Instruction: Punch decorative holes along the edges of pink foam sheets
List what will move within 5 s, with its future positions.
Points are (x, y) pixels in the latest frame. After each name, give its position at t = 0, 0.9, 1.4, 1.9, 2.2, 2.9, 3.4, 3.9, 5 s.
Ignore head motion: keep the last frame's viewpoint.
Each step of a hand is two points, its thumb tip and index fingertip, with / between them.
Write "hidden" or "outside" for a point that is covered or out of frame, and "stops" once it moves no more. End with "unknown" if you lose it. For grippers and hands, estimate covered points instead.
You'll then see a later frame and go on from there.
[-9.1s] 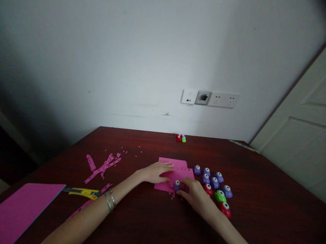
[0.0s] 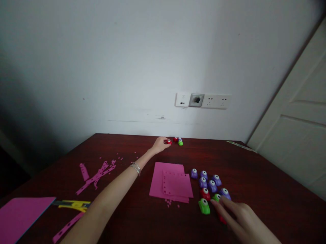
red craft punch: (168, 142) (172, 174) (175, 172) (173, 172) (179, 183) (178, 195) (178, 195) (180, 192) (182, 188)
small pink foam sheet with punched edges: (177, 185) (177, 185) (177, 185) (177, 185) (177, 185) (177, 184) (177, 184) (177, 177) (175, 173)
left hand: (171, 145)/(170, 144) (170, 181)/(175, 175) (176, 178)/(179, 166) (174, 179)/(177, 165) (166, 175)/(168, 168) (161, 180)/(165, 174) (166, 184)/(163, 170) (165, 179)/(163, 182) (167, 179)/(164, 179)
right hand: (215, 203)/(219, 214) (181, 181)/(175, 176) (177, 176)/(173, 174) (173, 174)/(171, 173) (180, 186)/(178, 186) (180, 199)/(176, 197) (180, 199)/(176, 197) (181, 196)/(178, 192) (180, 191)/(182, 193)

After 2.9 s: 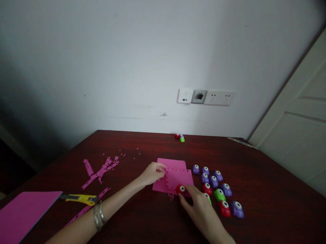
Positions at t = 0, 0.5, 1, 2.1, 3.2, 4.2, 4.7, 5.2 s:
red craft punch: (180, 190) (181, 189) (183, 186) (184, 183) (185, 184) (177, 187) stops
small pink foam sheet with punched edges: (179, 180) (179, 179) (179, 173) (178, 169) (179, 170) (179, 178) stops
left hand: (163, 175)/(167, 170) (169, 179)/(166, 166) (168, 175)/(166, 177) (170, 174)/(167, 175) (172, 175)/(168, 176) (170, 180)/(165, 181) (171, 187)/(173, 171) (170, 187)/(174, 172)
right hand: (183, 194)/(179, 191) (183, 194)/(179, 191) (184, 191)/(181, 187) (183, 186)/(184, 188) (183, 186)/(186, 190) (178, 189)/(182, 194) (178, 193)/(178, 184) (179, 193)/(178, 187)

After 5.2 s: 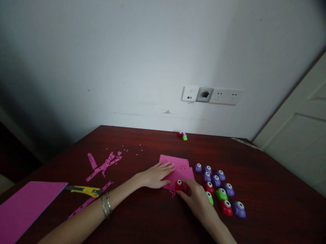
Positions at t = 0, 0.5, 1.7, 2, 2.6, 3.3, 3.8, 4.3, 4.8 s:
left hand: (171, 183)/(176, 169) (171, 183)/(176, 170) (172, 190)/(175, 168) (175, 175)/(173, 171) (182, 184)/(173, 185) (181, 186)/(172, 185) (175, 186)/(174, 185) unknown
right hand: (180, 190)/(180, 184) (180, 191)/(180, 186) (183, 194)/(180, 176) (184, 181)/(185, 180) (179, 181)/(191, 190) (177, 181)/(190, 190) (176, 181)/(188, 189) (177, 182)/(190, 190) (181, 183)/(189, 190)

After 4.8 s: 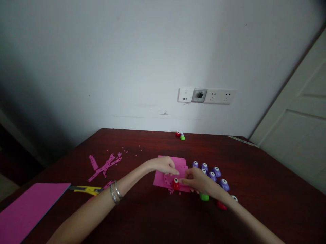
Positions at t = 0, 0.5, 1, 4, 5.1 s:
red craft punch: (177, 135) (177, 135) (177, 135) (172, 140) (175, 175)
left hand: (178, 175)/(169, 176) (170, 177)/(170, 172) (170, 182)/(170, 173) (172, 142)/(174, 140) (172, 180)/(183, 160)
right hand: (179, 179)/(186, 186) (174, 183)/(181, 187) (174, 191)/(179, 195) (203, 189)/(206, 200) (180, 179)/(172, 170)

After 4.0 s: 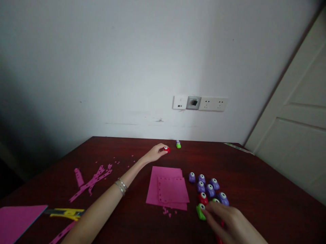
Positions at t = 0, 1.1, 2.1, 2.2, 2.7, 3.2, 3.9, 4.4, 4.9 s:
red craft punch: (167, 150) (169, 193) (170, 200) (169, 201) (169, 201) (171, 201) (179, 194) (181, 192) (181, 189)
small pink foam sheet with punched edges: (173, 190) (173, 190) (171, 189) (171, 190) (171, 190) (170, 189) (169, 178) (170, 177) (171, 176)
left hand: (167, 152)/(169, 149) (166, 199)/(178, 173) (158, 177)/(161, 175) (158, 177)/(162, 175) (161, 179)/(164, 179) (162, 181)/(161, 181) (160, 173)/(159, 174) stops
right hand: (200, 209)/(204, 222) (174, 198)/(166, 187) (171, 205)/(172, 202) (170, 204)/(172, 202) (171, 205)/(172, 202) (173, 204)/(172, 200) (179, 198)/(181, 195) (182, 196)/(183, 193) (181, 192)/(184, 192)

